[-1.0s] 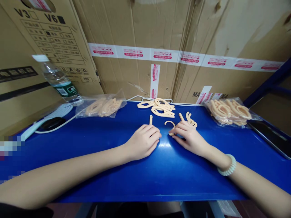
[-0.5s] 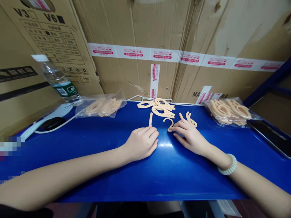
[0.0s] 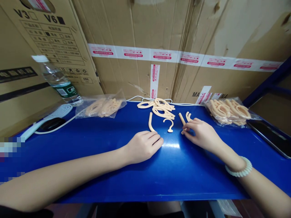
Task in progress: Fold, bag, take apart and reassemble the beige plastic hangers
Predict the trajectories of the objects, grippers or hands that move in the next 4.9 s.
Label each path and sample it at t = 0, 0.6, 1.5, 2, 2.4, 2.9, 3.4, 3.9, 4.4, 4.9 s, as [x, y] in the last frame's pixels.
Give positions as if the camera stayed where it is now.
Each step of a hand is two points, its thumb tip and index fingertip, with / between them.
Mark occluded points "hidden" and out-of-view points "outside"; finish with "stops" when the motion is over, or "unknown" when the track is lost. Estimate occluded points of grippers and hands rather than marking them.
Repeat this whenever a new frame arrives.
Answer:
beige folding hanger: [163, 113] [163, 113] [163, 113] [164, 114] [165, 114] [166, 124] [167, 139] [163, 138] [162, 141] [157, 133]
left hand: [159, 142]/[160, 142] [152, 125]/[157, 117] [150, 133]/[153, 131] [160, 119]/[165, 110] [162, 117]/[167, 109] unknown
right hand: [185, 131]/[184, 131] [187, 125]/[186, 130] [195, 128]/[190, 125] [194, 120]/[188, 119] [193, 120]/[188, 120] [187, 123]/[184, 119] [172, 140]/[174, 141] [173, 136]/[177, 142] [171, 142]/[174, 146] [176, 132]/[175, 134]

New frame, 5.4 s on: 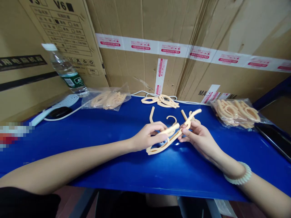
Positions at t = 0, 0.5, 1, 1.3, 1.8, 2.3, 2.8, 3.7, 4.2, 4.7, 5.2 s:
beige folding hanger: [164, 139] [158, 152] [157, 154] [157, 154] [153, 146] [153, 140] [156, 140] [162, 139] [160, 132] [159, 130] [158, 130]
beige hanger end extension: hidden hidden hidden hidden [213, 104] [195, 119] stops
left hand: [170, 135]/[163, 139] [171, 143]/[169, 141] [170, 141]/[167, 149] [169, 141]/[164, 150] [171, 135]/[169, 143] [166, 124]/[168, 131] [167, 123]/[168, 127] [169, 130]/[165, 142] [168, 125]/[165, 136] [164, 121]/[160, 132] [163, 121]/[159, 133]
right hand: [181, 130]/[183, 128] [176, 139]/[176, 139] [179, 142]/[174, 146] [182, 144]/[174, 147] [202, 111]/[199, 106] [201, 119]/[197, 115] [179, 140]/[171, 134] [169, 147]/[168, 148] [179, 139]/[175, 144] [179, 137]/[177, 145] [190, 125]/[182, 126]

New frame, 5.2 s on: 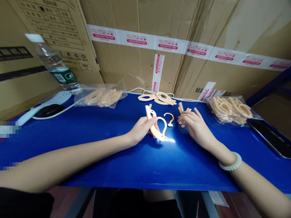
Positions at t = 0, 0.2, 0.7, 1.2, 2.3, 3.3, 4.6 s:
beige folding hanger: [156, 127] [155, 126] [156, 127] [156, 126] [163, 124] [161, 136] [149, 130]
beige hanger end extension: hidden hidden hidden hidden hidden [185, 148] [192, 116]
left hand: [161, 117]/[156, 129] [160, 117]/[156, 129] [160, 117]/[156, 128] [161, 120]/[157, 129] [163, 123]/[167, 123] [165, 134]/[157, 139] [158, 118]/[156, 124]
right hand: [187, 121]/[179, 123] [182, 123]/[176, 125] [178, 126]/[176, 124] [178, 127]/[177, 124] [179, 137]/[172, 122] [172, 136]/[175, 146] [194, 118]/[185, 118]

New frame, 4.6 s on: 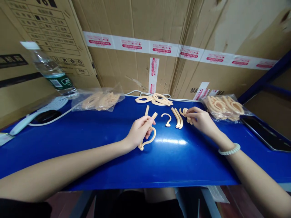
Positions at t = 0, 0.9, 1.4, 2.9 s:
beige folding hanger: [147, 131] [157, 128] [153, 125] [149, 116]
beige hanger hook: hidden hidden [173, 136] [171, 118]
left hand: [155, 118]/[154, 125] [158, 118]/[151, 112] [165, 139]/[165, 139] [144, 120]/[149, 124]
right hand: [190, 117]/[182, 117] [169, 140]/[167, 135] [167, 142]/[170, 140] [178, 121]/[175, 119]

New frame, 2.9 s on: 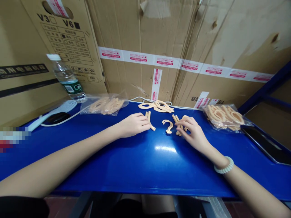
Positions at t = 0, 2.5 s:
beige folding hanger: [150, 122] [154, 116]
left hand: [145, 126]/[150, 130] [155, 132]/[156, 131]

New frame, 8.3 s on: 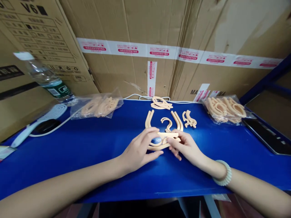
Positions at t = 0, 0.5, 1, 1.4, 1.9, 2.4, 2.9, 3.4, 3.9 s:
beige folding hanger: [162, 140] [159, 133] [155, 129] [152, 144] [147, 157] [143, 148] [145, 143] [148, 142] [148, 142]
beige hanger end extension: hidden hidden hidden hidden hidden [203, 112] [189, 117] [188, 118] [190, 119]
left hand: [160, 148]/[160, 137] [152, 133]/[152, 132] [148, 127]/[147, 129] [160, 139]/[157, 145] [160, 144]/[158, 154] [158, 134]/[158, 143] [152, 131]/[155, 129] [151, 132]/[156, 128] [151, 132]/[157, 127]
right hand: [167, 139]/[170, 141] [169, 135]/[169, 139] [178, 125]/[180, 127] [169, 136]/[169, 136] [170, 144]/[161, 146] [195, 112]/[190, 115] [191, 118]/[189, 115] [186, 125]/[183, 121] [188, 124]/[186, 120]

